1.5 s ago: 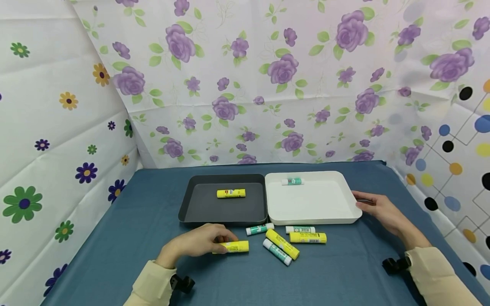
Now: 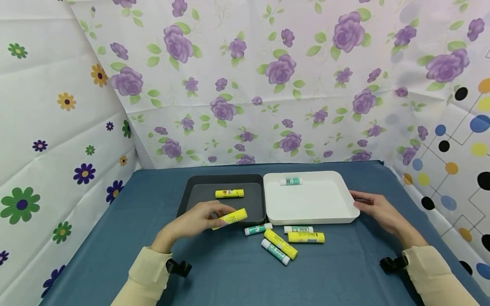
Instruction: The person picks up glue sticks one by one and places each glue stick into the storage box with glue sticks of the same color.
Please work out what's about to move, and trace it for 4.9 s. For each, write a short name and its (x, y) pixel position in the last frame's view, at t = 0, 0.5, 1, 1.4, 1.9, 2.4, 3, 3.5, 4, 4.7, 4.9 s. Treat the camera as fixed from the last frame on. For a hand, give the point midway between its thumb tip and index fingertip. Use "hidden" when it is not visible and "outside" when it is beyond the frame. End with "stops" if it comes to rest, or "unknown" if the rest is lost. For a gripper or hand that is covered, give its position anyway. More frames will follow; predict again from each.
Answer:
yellow glue stick: (229, 218) (228, 212) (226, 204) (223, 198) (223, 189) (221, 185) (221, 181) (220, 178) (223, 179) (222, 182) (221, 184)
left hand: (229, 215) (227, 207) (224, 200) (223, 194) (222, 186) (220, 182) (221, 179) (220, 176) (222, 177) (221, 181) (220, 182)

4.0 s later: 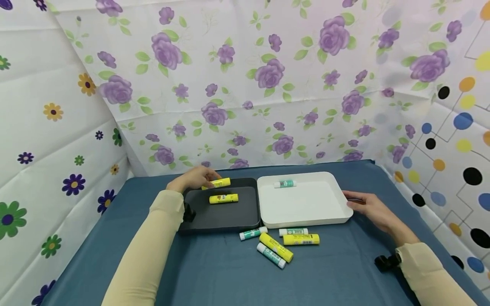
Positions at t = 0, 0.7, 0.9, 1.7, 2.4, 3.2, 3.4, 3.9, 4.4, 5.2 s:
yellow glue stick: (216, 184) (215, 187) (215, 188) (214, 190) (215, 196) stops
left hand: (216, 181) (214, 186) (214, 187) (213, 189) (212, 187) (224, 184) (227, 186) (238, 197) (244, 210) (254, 226)

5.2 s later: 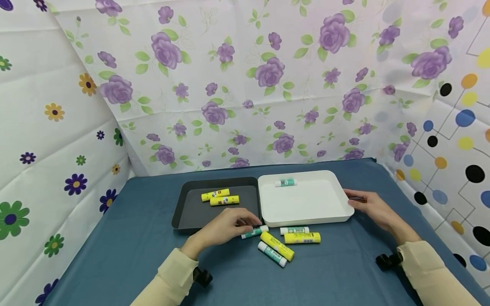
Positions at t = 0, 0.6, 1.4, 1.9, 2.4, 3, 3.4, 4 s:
left hand: (254, 225) (258, 233) (262, 244) (263, 249) (264, 255) (264, 258) (265, 255) (266, 246)

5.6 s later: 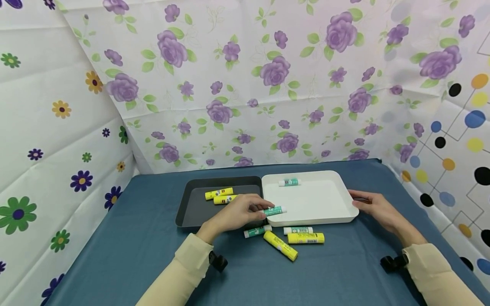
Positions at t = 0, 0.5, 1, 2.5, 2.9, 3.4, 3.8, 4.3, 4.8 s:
green and white glue stick: (272, 212) (276, 203) (279, 193) (291, 177) (295, 178) (298, 181) (292, 186) stops
left hand: (267, 209) (270, 202) (273, 192) (285, 177) (290, 177) (292, 181) (287, 185) stops

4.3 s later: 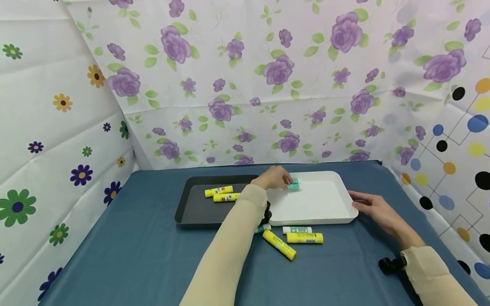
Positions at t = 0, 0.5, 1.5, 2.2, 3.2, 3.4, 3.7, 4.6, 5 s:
left hand: (286, 186) (288, 186) (288, 182) (294, 182) (277, 198) (272, 200) (269, 211) (268, 228) (269, 232)

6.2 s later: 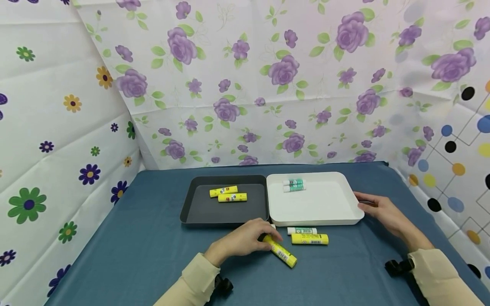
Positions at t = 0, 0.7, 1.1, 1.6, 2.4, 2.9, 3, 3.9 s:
yellow glue stick: (279, 252) (279, 252) (278, 251) (277, 242) (264, 222) (246, 205) (245, 205) (236, 187)
left hand: (274, 242) (274, 250) (275, 248) (273, 238) (260, 219) (243, 204) (241, 204) (232, 185)

